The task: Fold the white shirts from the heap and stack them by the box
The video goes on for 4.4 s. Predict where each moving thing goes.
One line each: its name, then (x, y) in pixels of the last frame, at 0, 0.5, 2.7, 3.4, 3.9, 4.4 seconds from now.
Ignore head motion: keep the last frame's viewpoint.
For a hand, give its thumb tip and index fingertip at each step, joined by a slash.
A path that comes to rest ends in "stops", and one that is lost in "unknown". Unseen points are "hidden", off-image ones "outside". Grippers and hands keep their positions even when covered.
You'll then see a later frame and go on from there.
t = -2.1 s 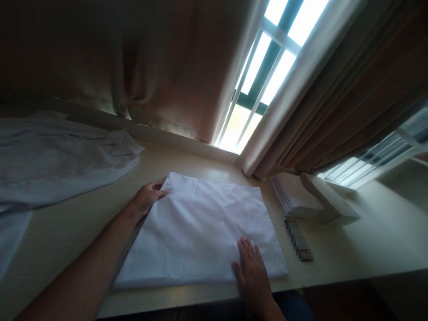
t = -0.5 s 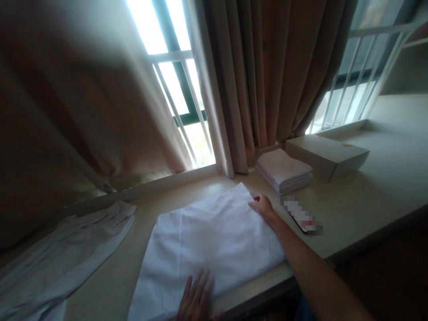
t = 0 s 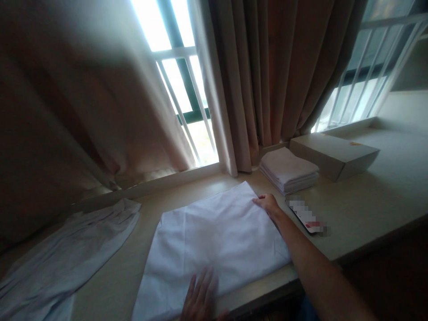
left hand: (221, 307)/(219, 277) (221, 307)/(218, 278) (304, 289)/(297, 251) (301, 286)/(293, 248) (299, 281)/(292, 247) unknown

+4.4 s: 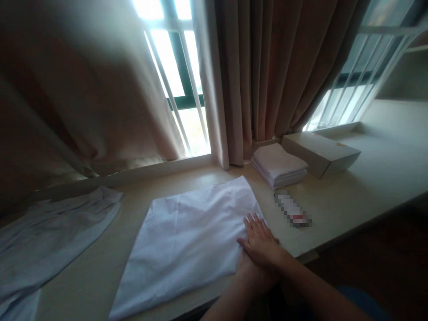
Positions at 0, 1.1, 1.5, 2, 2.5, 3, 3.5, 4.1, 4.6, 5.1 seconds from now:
right hand: (239, 240)/(244, 219) (230, 193)/(242, 183) (230, 189)/(242, 180) (239, 190)/(247, 179) (240, 233)/(251, 217) (234, 200)/(247, 189) (232, 189)/(244, 181) (231, 189)/(243, 181) unknown

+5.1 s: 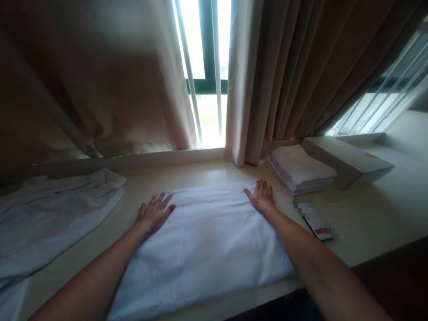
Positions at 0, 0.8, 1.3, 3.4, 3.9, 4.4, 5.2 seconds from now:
left hand: (173, 204)/(171, 194) (173, 206)/(167, 195) (172, 206)/(167, 194) (150, 217)/(149, 223) (154, 219)/(151, 215) unknown
right hand: (246, 189)/(259, 181) (180, 217)/(184, 200) (249, 191)/(252, 182) (272, 247)/(274, 222) (272, 246)/(274, 222) (272, 246)/(274, 222) (276, 243)/(277, 220)

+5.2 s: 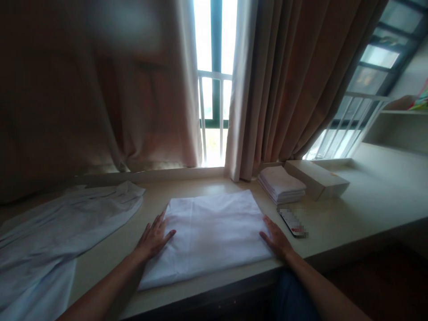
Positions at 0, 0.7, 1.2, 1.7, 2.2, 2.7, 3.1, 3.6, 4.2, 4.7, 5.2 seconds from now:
white shirt: (211, 234) (213, 233) (213, 234) (214, 234) (214, 242) (212, 259) (212, 259) (213, 263) (209, 241) (206, 231) (211, 234)
left hand: (174, 230)/(169, 219) (175, 231)/(170, 217) (160, 298)/(162, 264) (160, 301)/(163, 265) (145, 311)/(163, 276) outside/(154, 297) (113, 320)/(139, 297) outside/(141, 310) (113, 243)/(113, 234) (146, 192)/(142, 188) (159, 225)/(152, 228)
right hand: (262, 234)/(263, 219) (261, 234)/(262, 220) (263, 261)/(262, 236) (263, 265)/(264, 239) (276, 273)/(268, 246) (289, 273)/(272, 262) (292, 281)/(277, 271) (290, 281)/(276, 274) (294, 220)/(290, 219) (267, 186)/(265, 184) (262, 210)/(263, 207)

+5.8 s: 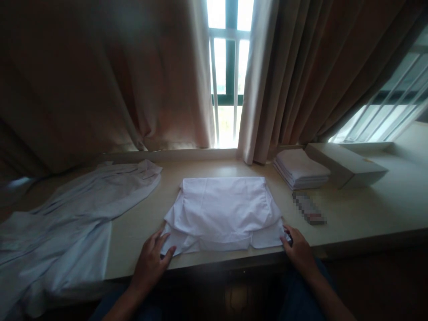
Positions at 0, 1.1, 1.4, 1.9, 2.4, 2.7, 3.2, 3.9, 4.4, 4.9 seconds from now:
white shirt: (224, 214) (223, 218) (220, 218) (221, 218) (217, 218) (217, 220) (218, 218) (216, 218) (216, 220) (219, 221)
left hand: (174, 246)/(172, 234) (193, 260)/(194, 248) (192, 261)/(195, 248) (193, 252)/(192, 248) (195, 256)/(201, 253) (200, 254)/(202, 248) (205, 235)/(203, 229) (212, 252)/(216, 246) (233, 259)/(231, 238) (232, 220)/(232, 216)
right hand: (285, 237)/(283, 225) (237, 259)/(228, 245) (237, 260)/(229, 252) (231, 254)/(229, 252) (227, 215)/(228, 218) (226, 224)/(226, 223) (236, 254)/(230, 230) (223, 201)/(224, 201) (220, 196)/(220, 197) (225, 222)/(222, 214)

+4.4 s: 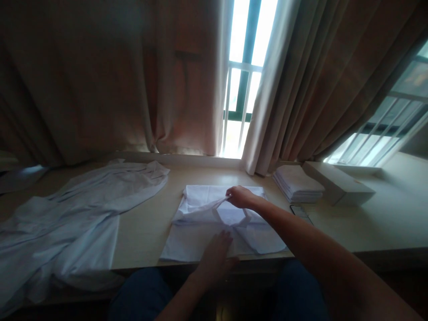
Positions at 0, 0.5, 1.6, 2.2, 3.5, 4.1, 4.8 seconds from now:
left hand: (235, 257)/(234, 238) (237, 221)/(237, 218) (238, 203)/(237, 204) (237, 238)/(237, 239) (212, 258)/(218, 252) (229, 244)/(226, 247) (231, 246)/(225, 247)
right hand: (228, 198)/(228, 199) (233, 220)/(230, 213) (246, 255)/(242, 251) (252, 267)/(246, 265) (255, 255)/(251, 255) (245, 243)/(247, 244) (247, 241)/(246, 233)

